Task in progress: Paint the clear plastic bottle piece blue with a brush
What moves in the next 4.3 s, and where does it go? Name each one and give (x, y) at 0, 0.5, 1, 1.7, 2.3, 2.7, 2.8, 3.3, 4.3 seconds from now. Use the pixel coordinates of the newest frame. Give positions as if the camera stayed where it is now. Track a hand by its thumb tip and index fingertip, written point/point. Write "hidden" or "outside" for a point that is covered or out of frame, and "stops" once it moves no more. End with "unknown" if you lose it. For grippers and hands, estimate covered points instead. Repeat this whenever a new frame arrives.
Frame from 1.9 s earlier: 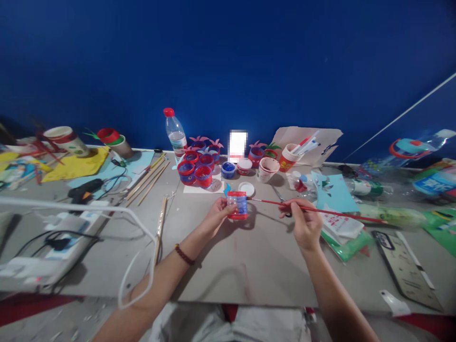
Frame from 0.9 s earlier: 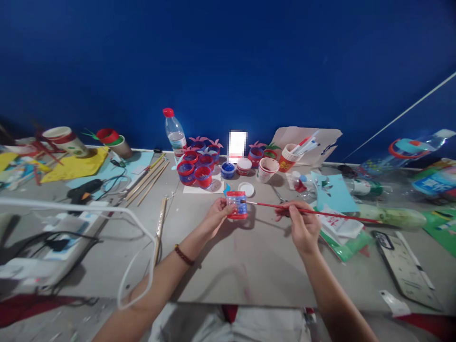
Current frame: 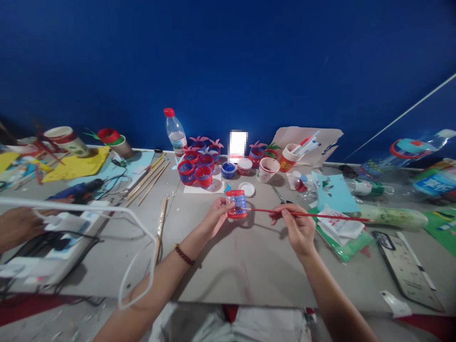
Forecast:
long red paintbrush: (306, 215) (308, 213) (303, 214) (315, 211) (302, 208) (303, 211) (301, 212) (299, 213) (305, 213)
left hand: (235, 203)/(230, 202) (236, 203)/(231, 202) (235, 203)/(230, 202) (232, 202)/(229, 202) (231, 201)/(236, 198) (232, 202)/(237, 198) (232, 202)/(237, 199) (234, 203)/(236, 203) (234, 202)/(240, 198)
right hand: (284, 209)/(277, 213) (286, 208)/(280, 210) (282, 209)/(275, 212) (293, 205)/(287, 206) (289, 204)/(286, 204) (291, 206)/(283, 209) (290, 207)/(282, 210) (283, 208)/(275, 212) (288, 206)/(281, 210)

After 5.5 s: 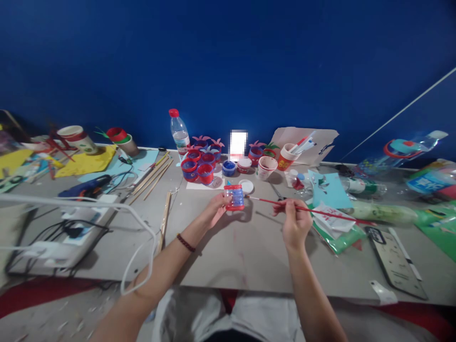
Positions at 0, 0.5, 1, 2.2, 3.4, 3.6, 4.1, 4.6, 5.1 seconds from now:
long red paintbrush: (306, 209) (299, 208) (305, 209) (301, 210) (300, 209) (298, 210) (300, 209) (302, 210) (297, 211)
left hand: (234, 197)/(239, 193) (240, 202)/(241, 196) (238, 200)/(237, 200) (240, 201)/(240, 199) (237, 200)/(239, 198) (238, 199)/(238, 198) (236, 198)/(236, 199) (237, 198)/(237, 198) (236, 198)/(232, 200)
right hand: (288, 199)/(281, 204) (282, 200)/(276, 204) (288, 200)/(280, 204) (281, 200)/(274, 205) (284, 201)/(277, 205) (280, 201)/(273, 206) (283, 201)/(278, 205) (285, 201)/(277, 206) (279, 203)/(272, 208)

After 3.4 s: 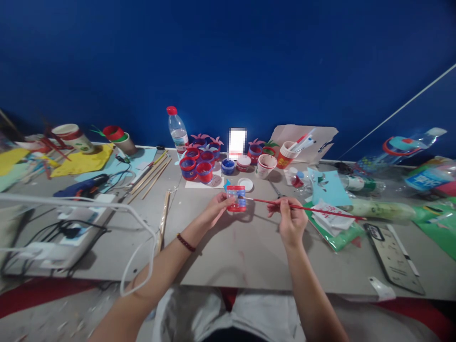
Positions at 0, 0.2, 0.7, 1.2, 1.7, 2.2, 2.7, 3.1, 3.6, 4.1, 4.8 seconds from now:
clear plastic bottle piece with red rims: (236, 199) (236, 199) (235, 198) (235, 197) (235, 197) (235, 195) (240, 207) (243, 204) (243, 206) (241, 202) (237, 199)
long red paintbrush: (300, 207) (298, 207) (300, 206) (302, 207) (297, 208) (314, 215) (270, 212) (272, 211) (269, 210) (272, 207) (299, 208)
left hand: (237, 198)/(238, 196) (237, 198)/(238, 196) (236, 197)/(235, 197) (236, 196)/(236, 196) (235, 196)/(232, 199) (230, 193)/(235, 192) (227, 202)/(240, 204) (226, 197)/(238, 194) (240, 227)/(241, 189) (241, 219)/(240, 190) (242, 216)/(236, 190)
right hand: (284, 199)/(277, 203) (280, 199)/(272, 204) (283, 198)/(277, 203) (285, 199)/(277, 204) (279, 201)/(272, 206) (302, 203)/(290, 200) (244, 226)/(261, 207) (249, 220)/(263, 205) (248, 223)/(260, 202) (252, 217)/(260, 198) (284, 200)/(277, 200)

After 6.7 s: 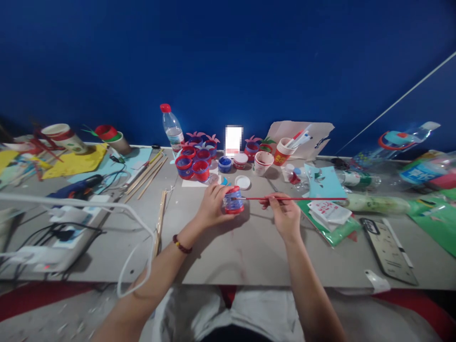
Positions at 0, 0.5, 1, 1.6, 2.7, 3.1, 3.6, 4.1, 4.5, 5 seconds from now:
long red paintbrush: (290, 199) (297, 195) (290, 200) (297, 195) (299, 197) (292, 202) (305, 201) (297, 199) (311, 200) (310, 205)
left hand: (237, 212)/(235, 188) (236, 213)/(232, 188) (237, 212)/(233, 187) (236, 213)/(231, 186) (236, 210)/(230, 185) (239, 209)/(232, 186) (238, 208)/(230, 184) (238, 208)/(228, 185) (233, 207)/(225, 181) (232, 201)/(222, 179)
right hand: (271, 196)/(269, 198) (280, 191)/(277, 194) (270, 197)/(267, 200) (282, 191)/(280, 194) (281, 193)/(278, 196) (269, 200)/(266, 202) (281, 195)/(278, 197) (276, 195)/(273, 198) (285, 192)/(281, 194) (285, 193)/(282, 193)

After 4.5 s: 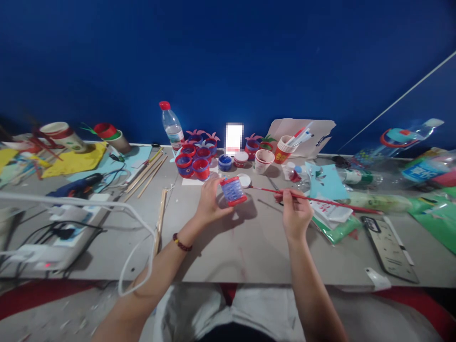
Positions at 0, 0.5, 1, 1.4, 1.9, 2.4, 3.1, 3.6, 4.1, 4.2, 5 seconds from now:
clear plastic bottle piece with red rims: (232, 191) (232, 190) (227, 185) (226, 187) (227, 187) (224, 186) (236, 188) (236, 187) (231, 190) stops
long red paintbrush: (312, 199) (311, 203) (311, 203) (307, 203) (306, 203) (304, 202) (327, 183) (267, 130) (248, 143) stops
left hand: (233, 206)/(225, 179) (233, 199)/(222, 177) (224, 186)/(226, 179) (227, 192)/(223, 180) (219, 185)/(223, 180) (213, 180)/(220, 179) (237, 200)/(226, 179) (236, 201)/(232, 177) (232, 203)/(228, 179) stops
right hand: (286, 190)/(282, 192) (286, 191)/(283, 191) (283, 192)/(279, 192) (279, 192)/(275, 193) (278, 192)/(274, 193) (277, 193)/(272, 194) (295, 176)/(292, 179) (248, 136)/(247, 139) (235, 147)/(232, 151) (234, 149)/(230, 152) (234, 151)/(228, 155)

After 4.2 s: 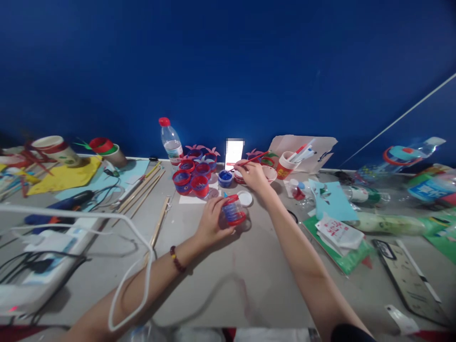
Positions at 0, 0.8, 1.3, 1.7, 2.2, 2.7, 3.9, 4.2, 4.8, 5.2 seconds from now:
long red paintbrush: (251, 162) (248, 162) (249, 160) (256, 157) (271, 162) (276, 179) (283, 177) (279, 181) stops
right hand: (236, 166)/(232, 169) (235, 168)/(229, 172) (237, 166)/(236, 171) (241, 162)/(241, 167) (259, 156)/(260, 163) (265, 177)/(268, 180) (265, 176)/(270, 181) (257, 182)/(263, 187) (264, 177)/(269, 183) (258, 181)/(264, 186)

